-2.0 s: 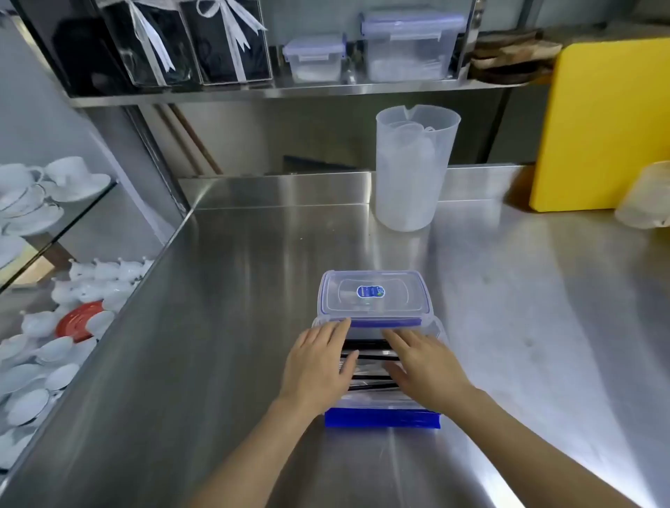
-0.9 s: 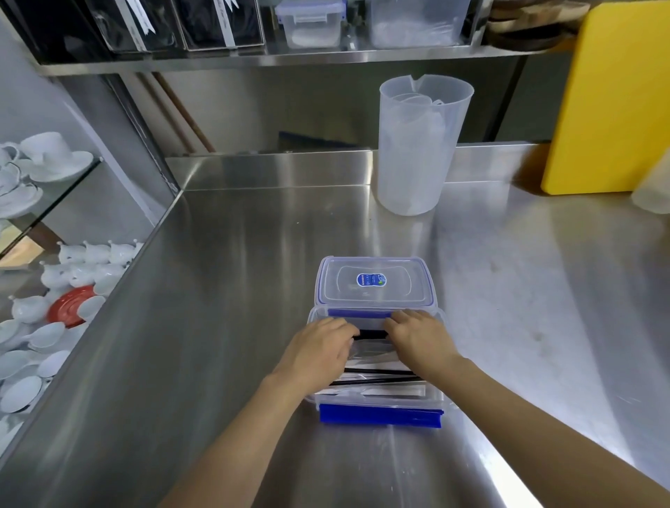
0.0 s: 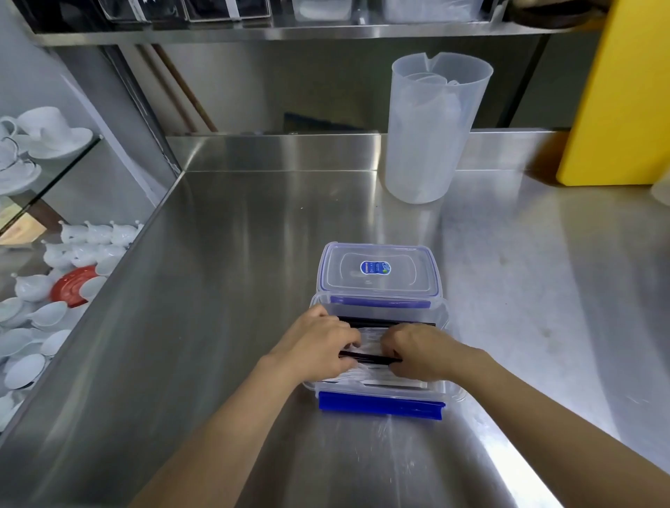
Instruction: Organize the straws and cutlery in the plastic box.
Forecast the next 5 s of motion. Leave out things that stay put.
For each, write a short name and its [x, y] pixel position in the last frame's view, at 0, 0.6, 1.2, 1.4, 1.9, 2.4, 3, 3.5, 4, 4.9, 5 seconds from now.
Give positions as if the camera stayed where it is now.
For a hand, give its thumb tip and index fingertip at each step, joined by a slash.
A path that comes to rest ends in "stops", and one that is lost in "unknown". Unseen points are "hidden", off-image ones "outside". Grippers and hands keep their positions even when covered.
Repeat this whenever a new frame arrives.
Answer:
bunch of white paper-wrapped straws: [375, 373] [375, 373] [375, 373] [375, 373] [371, 362] [371, 362] [370, 363] [364, 361] [365, 359] [368, 365] [368, 365]
left hand: [362, 350]/[362, 336] [351, 325]/[370, 301] [360, 321]/[365, 312] [361, 323]/[362, 317] [354, 323]/[366, 320] [353, 323]/[366, 318] [373, 313]/[365, 313] [367, 323]/[370, 314] [366, 320]/[370, 315] [360, 317]/[357, 306] [364, 323]/[362, 305]
right hand: [388, 358]/[386, 355] [409, 349]/[400, 329] [385, 328]/[381, 320] [383, 327]/[379, 322] [388, 364]/[387, 363] [385, 362]/[384, 354] [393, 337]/[393, 333] [370, 370]/[364, 370] [371, 365]/[379, 368] [389, 341]/[383, 329] [394, 348]/[387, 335]

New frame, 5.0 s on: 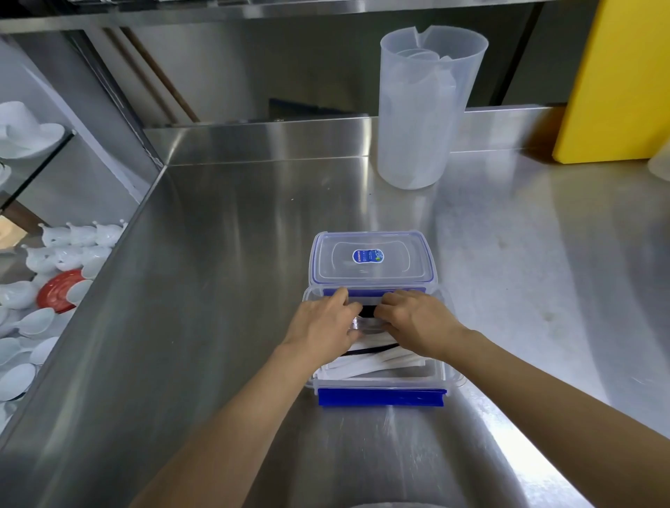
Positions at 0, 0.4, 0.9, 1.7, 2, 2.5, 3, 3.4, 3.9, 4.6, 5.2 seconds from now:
left hand: [364, 317]/[361, 298] [363, 324]/[364, 304] [363, 318]/[366, 300] [358, 321]/[362, 299] [364, 314]/[361, 295] [366, 318]/[361, 299] [371, 346]/[360, 344] [360, 322]/[361, 319] [358, 328]/[360, 313] [357, 331]/[356, 324] [350, 336]/[358, 317]
right hand: [396, 341]/[387, 328] [383, 336]/[380, 337] [378, 339]/[376, 333] [383, 329]/[386, 321] [377, 340]/[366, 342] [384, 361]/[378, 355] [408, 351]/[388, 355] [400, 326]/[389, 319] [390, 326]/[381, 310] [382, 324]/[381, 323] [377, 341]/[370, 329]

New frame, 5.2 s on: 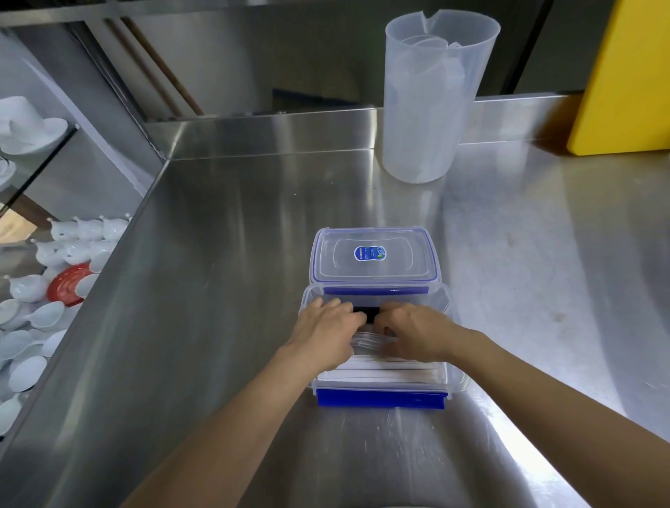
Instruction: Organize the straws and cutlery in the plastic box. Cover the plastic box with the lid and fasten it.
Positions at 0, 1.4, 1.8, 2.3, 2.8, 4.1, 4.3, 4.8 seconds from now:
clear lid with blue label: [373, 256] [373, 256] [373, 256] [373, 256] [373, 256] [375, 310] [378, 323] [377, 333]
left hand: [352, 335]/[360, 316] [358, 336]/[362, 316] [379, 343]/[374, 337] [372, 359]/[368, 356] [283, 233]/[281, 230] [305, 373]/[305, 311] [303, 361]/[311, 328] [305, 361]/[301, 333]
right hand: [379, 342]/[372, 329] [397, 329]/[387, 313] [402, 361]/[395, 348] [408, 366]/[396, 355] [460, 249]/[459, 255] [449, 343]/[448, 299] [452, 358]/[454, 327] [446, 357]/[450, 337]

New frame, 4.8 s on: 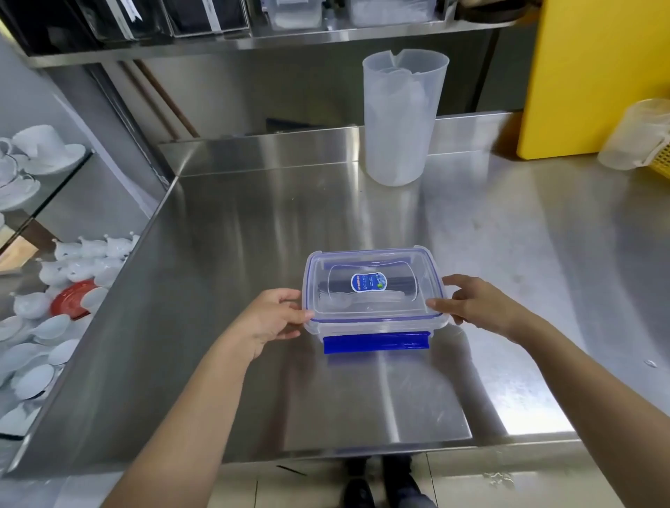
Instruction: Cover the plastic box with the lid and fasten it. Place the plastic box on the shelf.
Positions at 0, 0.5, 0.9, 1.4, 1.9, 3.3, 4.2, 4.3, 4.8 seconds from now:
clear plastic box with blue clips: [374, 307] [374, 307] [374, 307] [374, 307] [374, 307] [376, 305] [358, 283] [359, 282] [357, 273]
clear lid with blue label: [371, 284] [370, 285] [370, 288] [371, 287] [372, 286] [375, 289] [356, 263] [357, 262] [355, 253]
bunch of black straws: [371, 284] [371, 284] [371, 284] [371, 284] [371, 284] [377, 289] [377, 276] [377, 275] [374, 268]
bunch of clear plastic forks: [365, 299] [365, 299] [365, 299] [365, 299] [365, 299] [381, 300] [362, 279] [363, 279] [362, 273]
left hand: [313, 315]/[307, 298] [326, 309]/[304, 298] [324, 314]/[307, 301] [340, 300]/[330, 270] [344, 353]/[376, 309] [374, 347]/[380, 313] [313, 285]/[317, 282] [327, 285]/[314, 274] [356, 304]/[325, 266]
right hand: [426, 299]/[428, 285] [427, 295]/[431, 287] [429, 301]/[433, 289] [438, 271]/[443, 280] [421, 246]/[417, 262] [378, 255]/[375, 248] [382, 259]/[401, 273] [391, 264]/[400, 253] [383, 321]/[379, 254]

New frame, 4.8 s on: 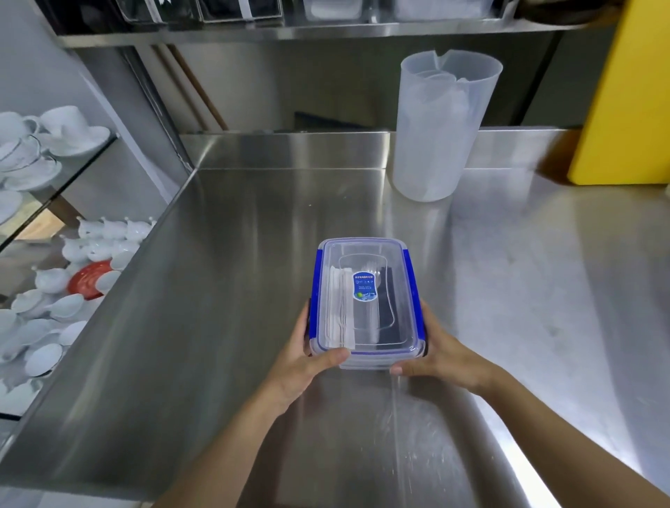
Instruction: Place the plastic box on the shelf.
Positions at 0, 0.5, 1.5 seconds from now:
clear plastic box with blue clips: [366, 309] [375, 125] outside
clear lid with blue label: [365, 291] [378, 72] outside
bunch of black straws: [387, 304] [404, 138] outside
bunch of white paper-wrapped straws: [340, 307] [336, 136] outside
left hand: [359, 356]/[332, 297] [344, 123]/[336, 97] outside
right hand: [389, 372]/[394, 291] [404, 146]/[410, 97] outside

